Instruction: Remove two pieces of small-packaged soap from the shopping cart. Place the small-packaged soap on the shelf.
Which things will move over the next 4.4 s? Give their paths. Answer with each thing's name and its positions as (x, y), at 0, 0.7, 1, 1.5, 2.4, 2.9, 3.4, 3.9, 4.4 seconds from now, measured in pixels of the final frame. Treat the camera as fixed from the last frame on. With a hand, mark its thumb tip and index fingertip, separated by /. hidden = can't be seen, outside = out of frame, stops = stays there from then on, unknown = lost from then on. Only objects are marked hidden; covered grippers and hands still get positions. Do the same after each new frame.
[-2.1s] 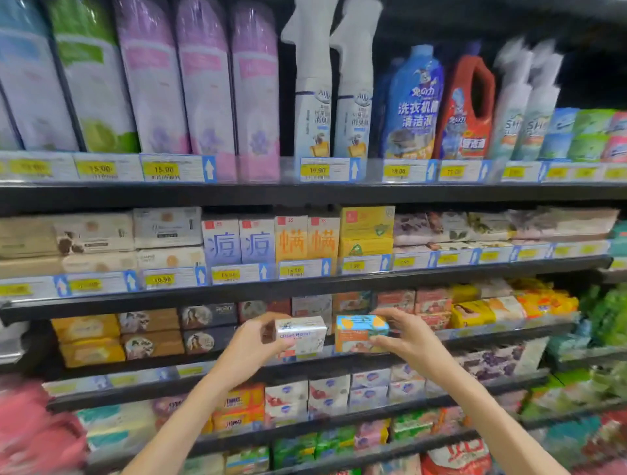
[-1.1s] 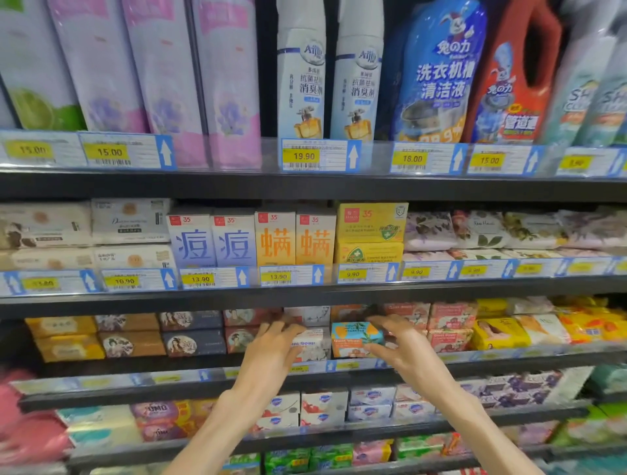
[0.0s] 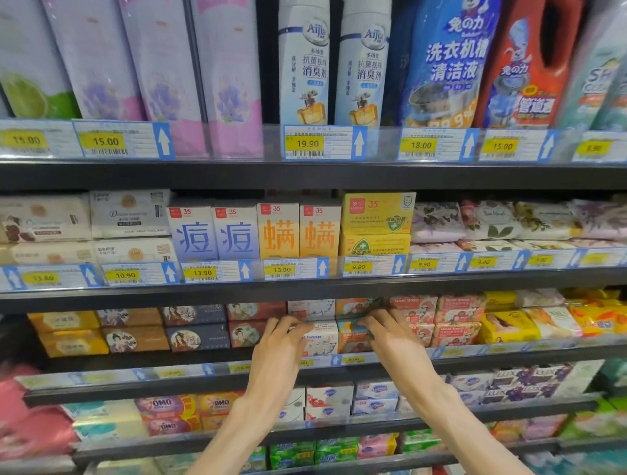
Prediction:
left hand: (300, 343)/(308, 327) (255, 388)/(255, 364) outside unknown
right hand: (378, 346)/(365, 325) (286, 376)/(279, 369) outside unknown

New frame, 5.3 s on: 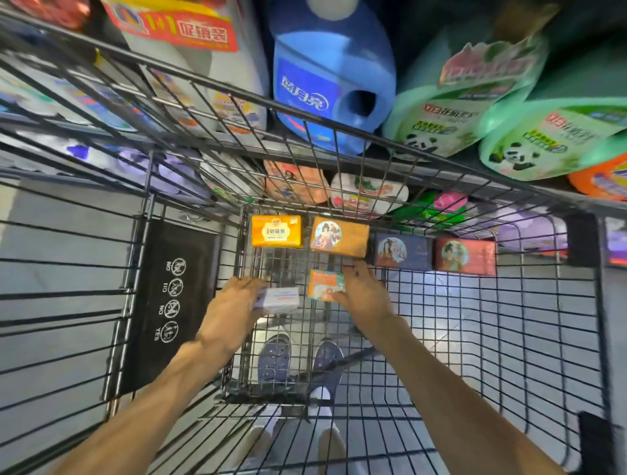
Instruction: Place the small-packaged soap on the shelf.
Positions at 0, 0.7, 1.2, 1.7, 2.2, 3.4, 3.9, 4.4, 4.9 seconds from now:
white soap box: (276, 299) (326, 298) hidden hidden hidden hidden hidden hidden hidden
orange and turquoise soap box: (328, 286) (431, 331) hidden hidden hidden hidden hidden hidden hidden
left hand: (267, 307)/(266, 280) (313, 331)/(322, 289) unknown
right hand: (333, 294)/(347, 266) (458, 349)/(452, 310) unknown

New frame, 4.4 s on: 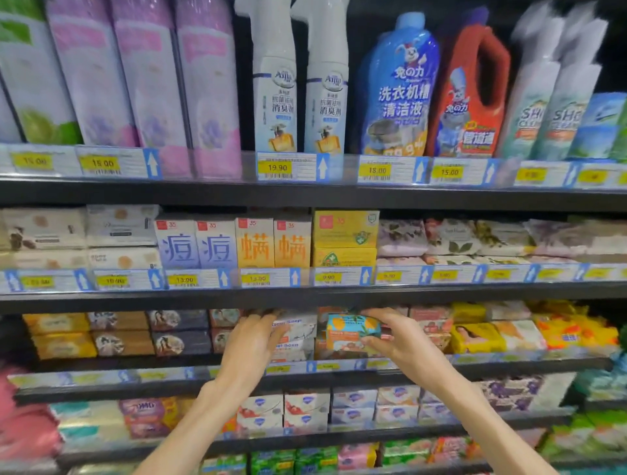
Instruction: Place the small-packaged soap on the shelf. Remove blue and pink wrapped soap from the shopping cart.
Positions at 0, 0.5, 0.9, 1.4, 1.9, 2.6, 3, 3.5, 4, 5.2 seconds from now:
orange and turquoise soap box: (353, 332) (336, 328) (336, 326) (335, 326) (335, 323) (335, 323) (336, 319) (336, 319) hidden hidden
left hand: (285, 328)/(276, 318) (273, 340)/(283, 315) (273, 337)/(281, 313) (271, 326)/(277, 318) (276, 327)/(279, 313) (287, 332)/(282, 315) (277, 356)/(276, 327) outside unknown
right hand: (364, 338)/(361, 310) (348, 333)/(352, 316) (348, 340)/(353, 324) (343, 323)/(347, 309) (344, 320)/(350, 307) (347, 319)/(349, 306) (333, 355)/(324, 334) outside unknown

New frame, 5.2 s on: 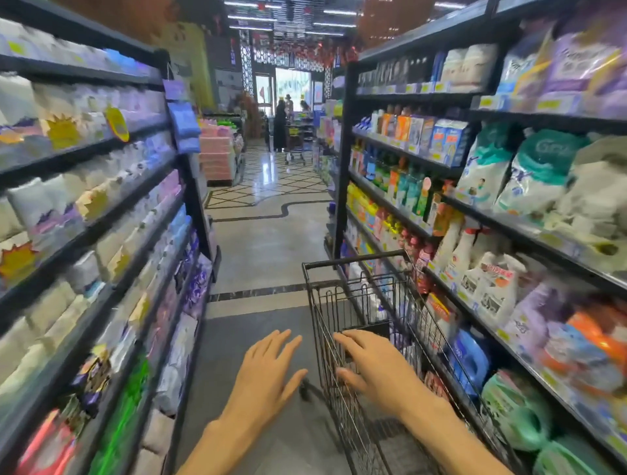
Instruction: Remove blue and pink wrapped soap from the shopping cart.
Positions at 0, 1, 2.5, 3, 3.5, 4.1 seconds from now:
dark blue soap box: hidden (445, 362) (432, 434) (422, 419) (440, 401) (558, 407)
pink soap box: outside outside (463, 471) (451, 470) (466, 451) outside
left hand: (304, 371)/(297, 347) (448, 357)/(462, 348) (429, 426)/(445, 426) (417, 413)/(427, 411) (433, 398)/(444, 395) (542, 404)/(572, 407)
right hand: (338, 368)/(335, 329) (472, 362)/(494, 351) (470, 470)/(479, 471) (462, 459)/(467, 463) (465, 451)/(475, 450) outside

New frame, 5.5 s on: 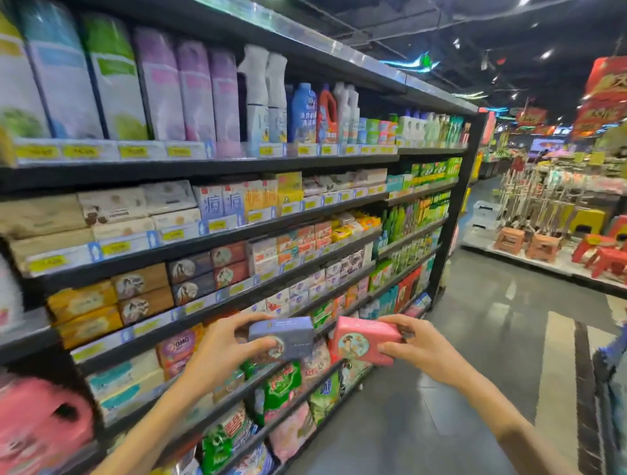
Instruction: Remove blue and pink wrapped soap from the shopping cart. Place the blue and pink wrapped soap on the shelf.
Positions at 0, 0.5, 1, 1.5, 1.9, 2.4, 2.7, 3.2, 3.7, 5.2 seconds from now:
dark blue soap box: (281, 339) (245, 294) (212, 282) (204, 283) (201, 287) (200, 287) (201, 287) (201, 287) (203, 285) hidden
pink soap box: (365, 341) (297, 280) (258, 270) (252, 267) (245, 268) (237, 270) (233, 276) (231, 277) (231, 274) hidden
left hand: (277, 341)/(275, 321) (245, 296)/(233, 286) (211, 284)/(199, 274) (203, 281)/(190, 276) (193, 291)/(187, 281) stops
right hand: (380, 351)/(378, 326) (309, 282)/(301, 268) (269, 269)/(260, 257) (261, 266)/(254, 254) (253, 267)/(247, 254) (245, 268)/(236, 254) (248, 281)/(240, 267) (243, 280)/(236, 268) (240, 277)/(234, 267) unknown

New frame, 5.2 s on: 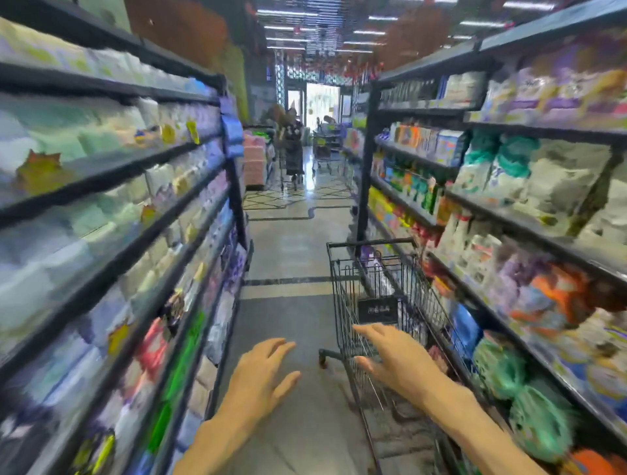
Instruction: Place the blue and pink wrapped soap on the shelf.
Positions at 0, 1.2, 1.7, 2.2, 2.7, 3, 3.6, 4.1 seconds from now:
dark blue soap box: hidden (433, 381) (433, 381) (433, 381) (431, 388) (423, 378) (419, 355) (437, 308)
pink soap box: hidden (448, 409) (448, 409) (448, 409) (446, 406) (446, 413) (435, 400) (457, 365)
left hand: (298, 372)/(292, 349) (422, 270)/(430, 269) (422, 339)/(429, 342) (425, 382)/(433, 385) (411, 380)/(425, 382) (409, 375)/(421, 375) (411, 356)/(421, 355) (432, 312)/(440, 313)
right hand: (355, 357)/(353, 321) (442, 271)/(455, 263) (440, 343)/(449, 353) (432, 380)/(443, 382) (441, 401)/(454, 401) (452, 412)/(465, 410) (436, 403)/(430, 393) (450, 361)/(465, 360)

